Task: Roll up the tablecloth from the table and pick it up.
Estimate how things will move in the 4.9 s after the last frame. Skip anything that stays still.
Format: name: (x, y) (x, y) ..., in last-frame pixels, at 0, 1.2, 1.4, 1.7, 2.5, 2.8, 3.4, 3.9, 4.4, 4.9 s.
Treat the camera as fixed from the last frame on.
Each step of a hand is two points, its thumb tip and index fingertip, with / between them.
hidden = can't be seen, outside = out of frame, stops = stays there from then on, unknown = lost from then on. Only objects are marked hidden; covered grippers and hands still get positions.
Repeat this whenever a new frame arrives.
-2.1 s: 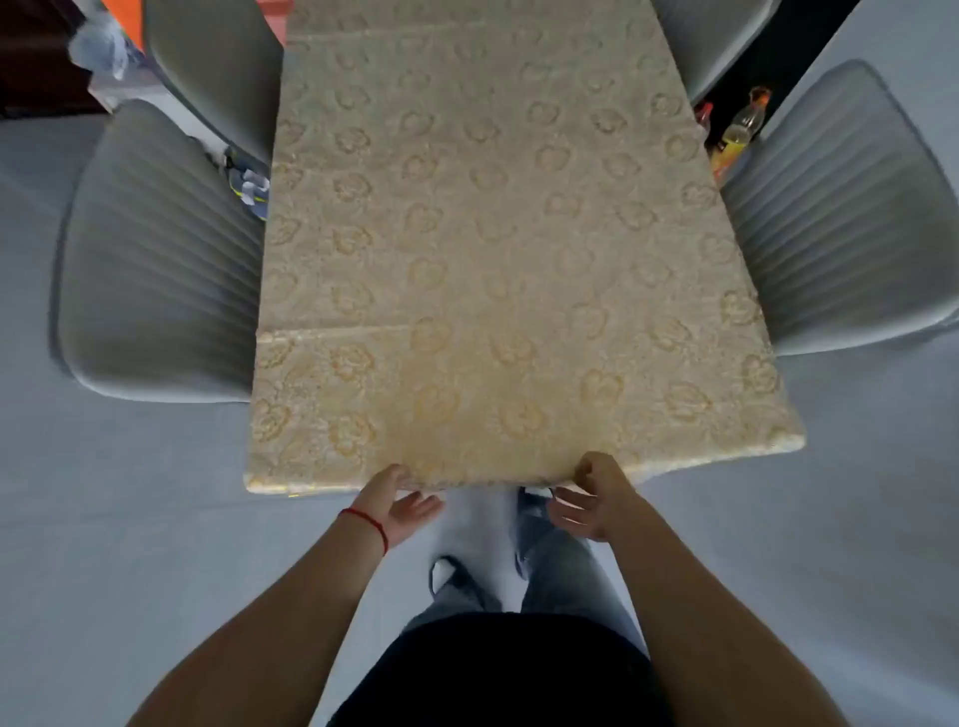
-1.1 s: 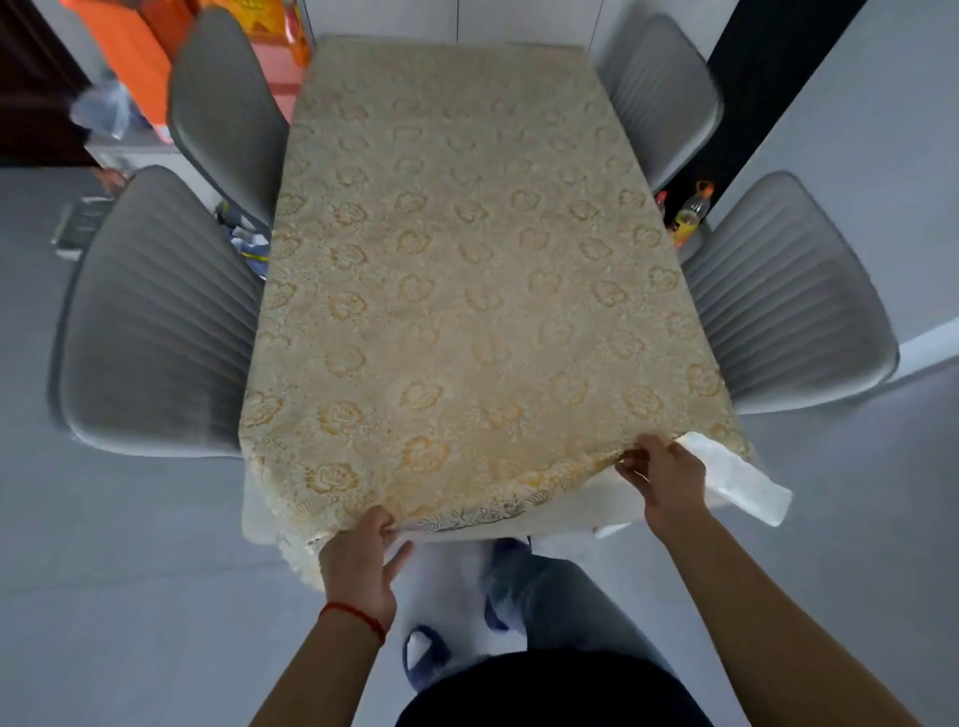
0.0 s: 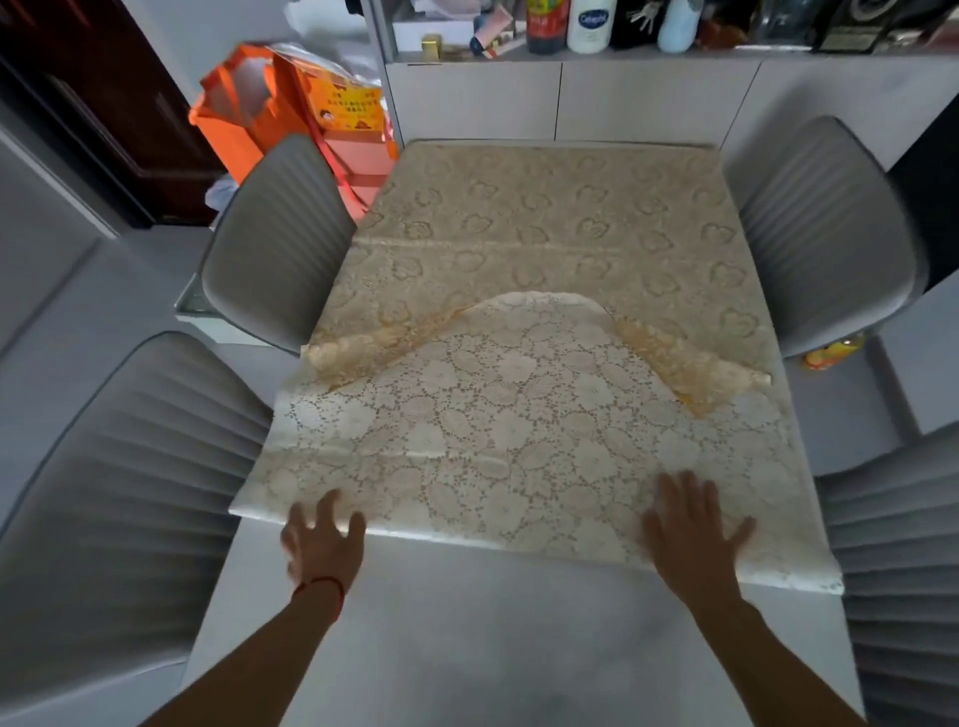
cream and gold lace tablecloth: (536, 360) (497, 533) (472, 624) (456, 700) (507, 539) (506, 544) (506, 498) (527, 395) (536, 402) (579, 400)
left hand: (358, 515)/(334, 494) outside outside outside (415, 558)/(408, 530) (384, 552)/(405, 521) (344, 371)/(355, 364) (436, 291)/(426, 252) (479, 351)/(467, 321) (600, 314)/(603, 290)
right hand: (648, 517)/(662, 481) outside outside outside (640, 563)/(635, 545) (645, 580)/(634, 549) (704, 424)/(688, 423) (643, 308)/(645, 262) (612, 344)/(626, 316) (711, 332)/(740, 317)

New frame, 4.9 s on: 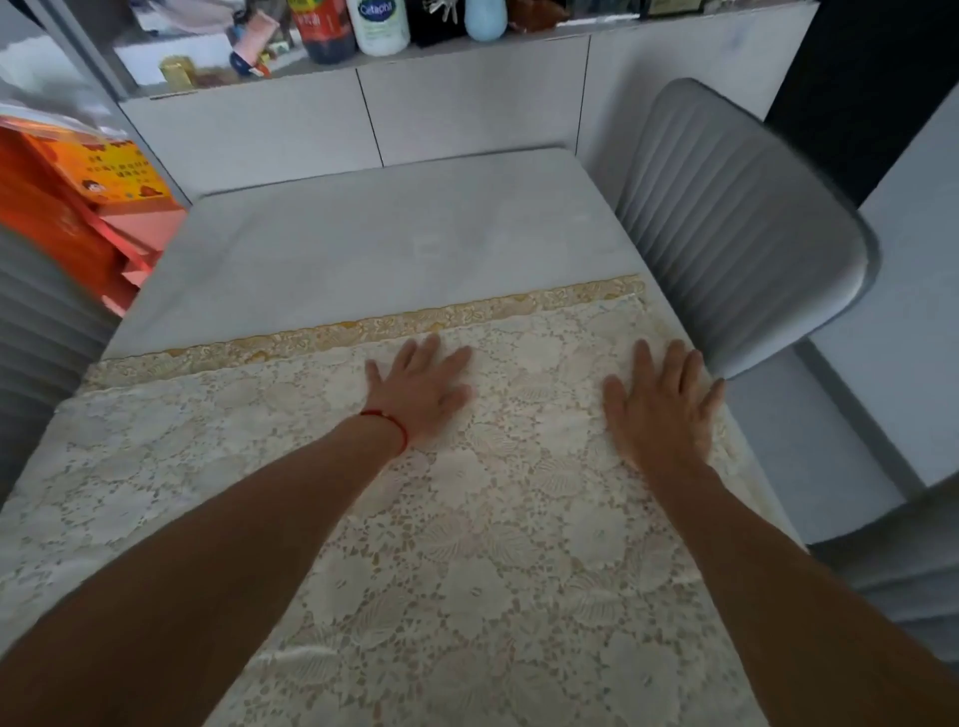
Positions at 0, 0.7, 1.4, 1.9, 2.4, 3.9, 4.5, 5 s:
cream and gold lace tablecloth: (465, 517) (518, 479) (533, 453) (528, 501) outside hidden hidden hidden
left hand: (466, 383)/(465, 346) (577, 321)/(576, 281) (583, 317)/(565, 284) (550, 363)/(578, 332) (807, 100)/(749, 176) unknown
right hand: (618, 376)/(651, 345) (647, 371)/(660, 350) (620, 301)/(630, 297) (626, 345)/(634, 351) (707, 314)/(796, 307) unknown

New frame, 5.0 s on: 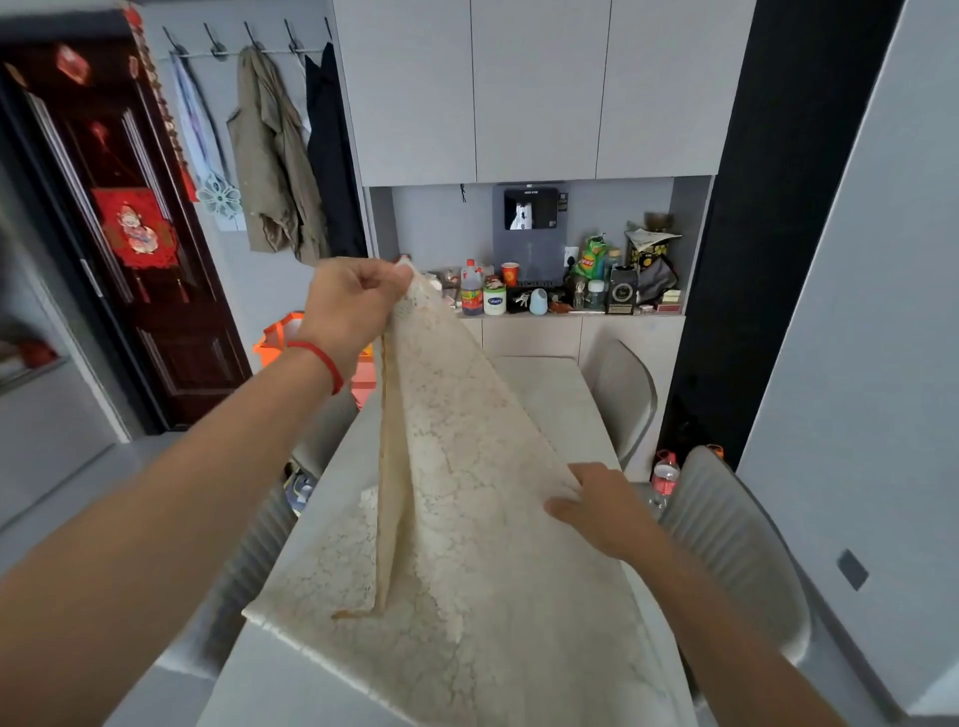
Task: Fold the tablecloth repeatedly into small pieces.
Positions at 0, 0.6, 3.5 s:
cream and gold lace tablecloth: (465, 540) outside hidden
left hand: (407, 266)/(411, 292) (27, 529)/(47, 532) unknown
right hand: (550, 500)/(550, 499) outside unknown

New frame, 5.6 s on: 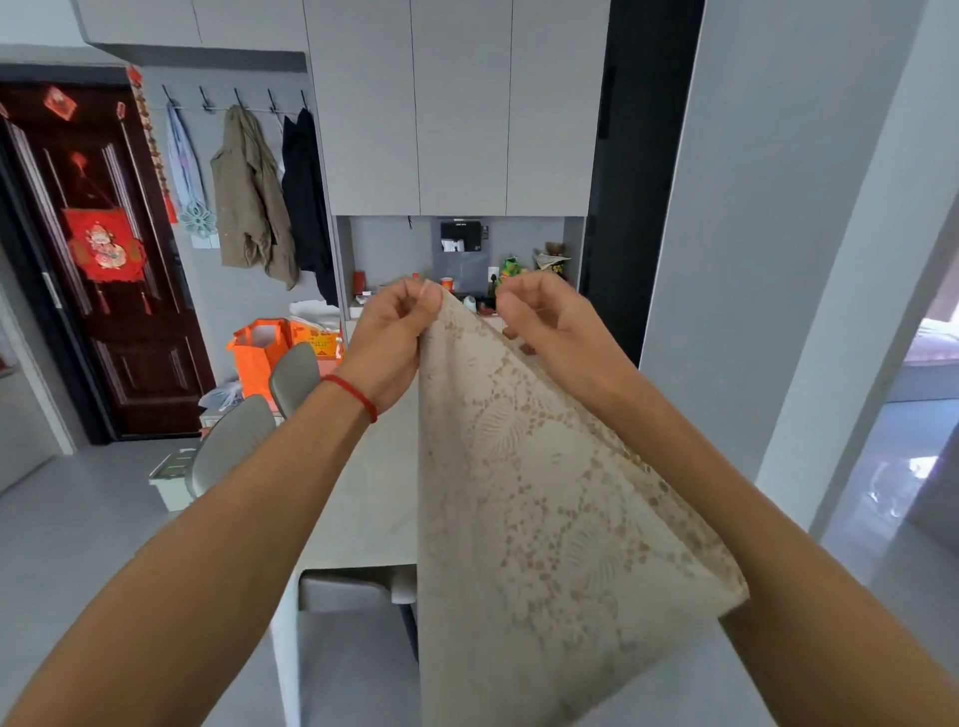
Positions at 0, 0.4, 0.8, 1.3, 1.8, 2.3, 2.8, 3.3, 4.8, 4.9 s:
cream and gold lace tablecloth: (532, 540) (424, 454) (359, 443) (298, 506) (359, 512) (350, 534) (386, 609) (470, 651) (372, 534) (365, 546)
left hand: (435, 287)/(440, 305) (359, 233)/(363, 245) (273, 216)/(272, 230) (184, 299)/(188, 301) (193, 380)/(193, 377) (279, 323)/(279, 346) (397, 415)/(379, 439) (367, 490)/(377, 477) (323, 430)/(297, 433) (300, 445)/(272, 446)
right hand: (499, 297)/(493, 294) (555, 424)/(564, 422) (493, 445)/(512, 412) (465, 437)/(478, 444) (464, 365)/(481, 361) (443, 354)/(453, 329) (412, 466)/(433, 428) (482, 530)/(476, 543) (467, 621)/(466, 621) (500, 605)/(497, 607)

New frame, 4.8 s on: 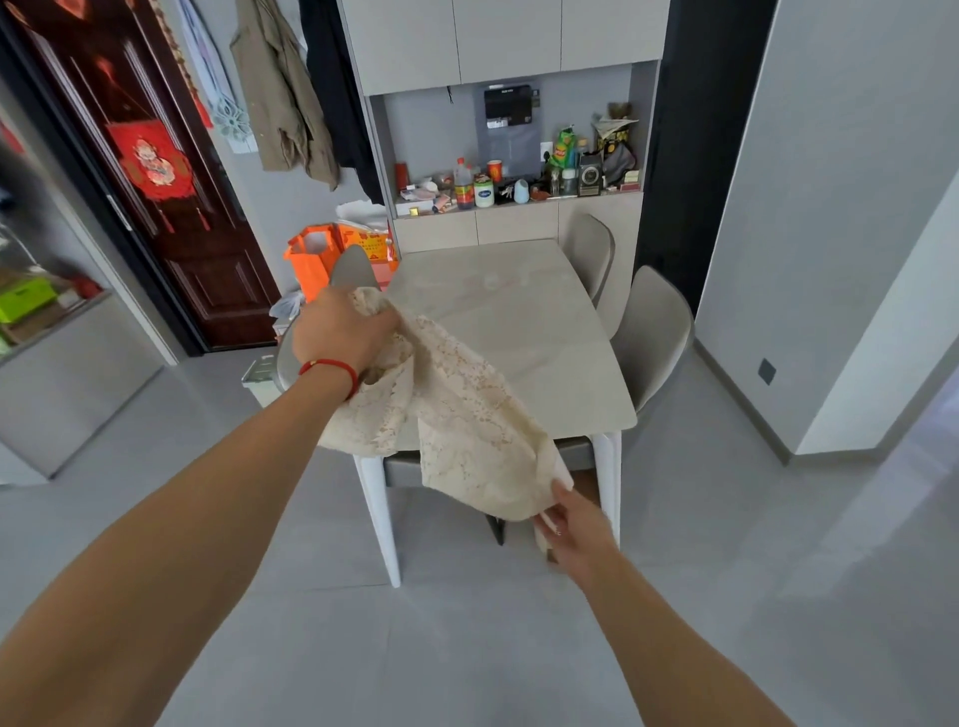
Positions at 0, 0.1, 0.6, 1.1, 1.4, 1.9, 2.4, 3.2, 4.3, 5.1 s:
cream and gold lace tablecloth: (450, 412) (445, 424) (461, 475) (474, 554) (515, 562) (443, 470) (431, 471) (456, 416) (427, 362) (463, 336)
left hand: (393, 312)/(368, 317) (373, 328)/(346, 332) (374, 382)/(357, 386) (473, 364)/(439, 377) (447, 313)/(418, 339) (377, 262)/(377, 306) (307, 342)/(310, 324) (328, 300)/(333, 294) (317, 232)/(332, 234) (384, 306)/(391, 314)
right hand: (545, 490)/(543, 490) (575, 476)/(573, 478) (624, 457)/(635, 441) (495, 440)/(503, 434) (537, 489)/(532, 477) (498, 478)/(513, 441) (520, 338)/(517, 342) (546, 260)/(558, 266) (507, 202)/(512, 204) (537, 282)/(543, 307)

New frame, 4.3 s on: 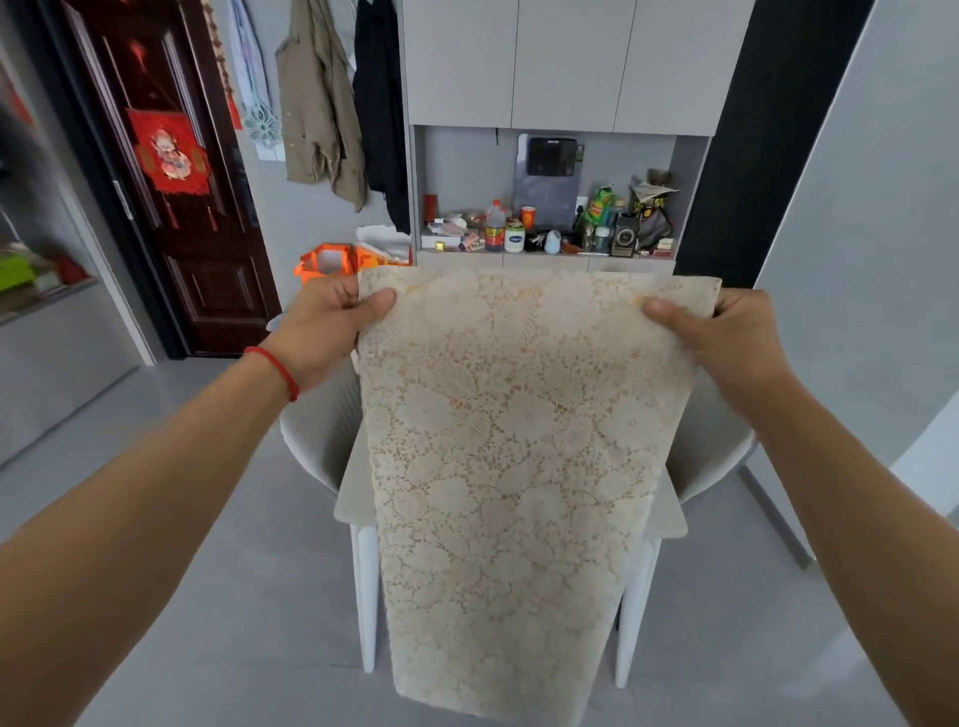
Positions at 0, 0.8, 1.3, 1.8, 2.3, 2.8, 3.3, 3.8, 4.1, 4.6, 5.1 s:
cream and gold lace tablecloth: (509, 480) (522, 421) (514, 488) (523, 429) (509, 441) (516, 414) (506, 402) (500, 397) (497, 382) (489, 375) (500, 346)
left hand: (387, 291)/(403, 294) (433, 374)/(438, 383) (434, 359)/(436, 365) (435, 330)/(444, 333) (435, 330)/(446, 325) (425, 342)/(436, 313) (407, 325)/(406, 293) (396, 322)/(406, 295) (393, 307)/(394, 279) (385, 277)/(392, 275) (389, 230)/(399, 230)
right hand: (645, 294)/(650, 297) (617, 369)/(615, 397) (606, 394)/(601, 406) (619, 350)/(607, 353) (617, 350)/(603, 362) (620, 333)/(621, 335) (619, 325)/(629, 303) (617, 334)/(614, 306) (608, 312)/(608, 294) (606, 301)/(617, 300) (630, 240)/(629, 260)

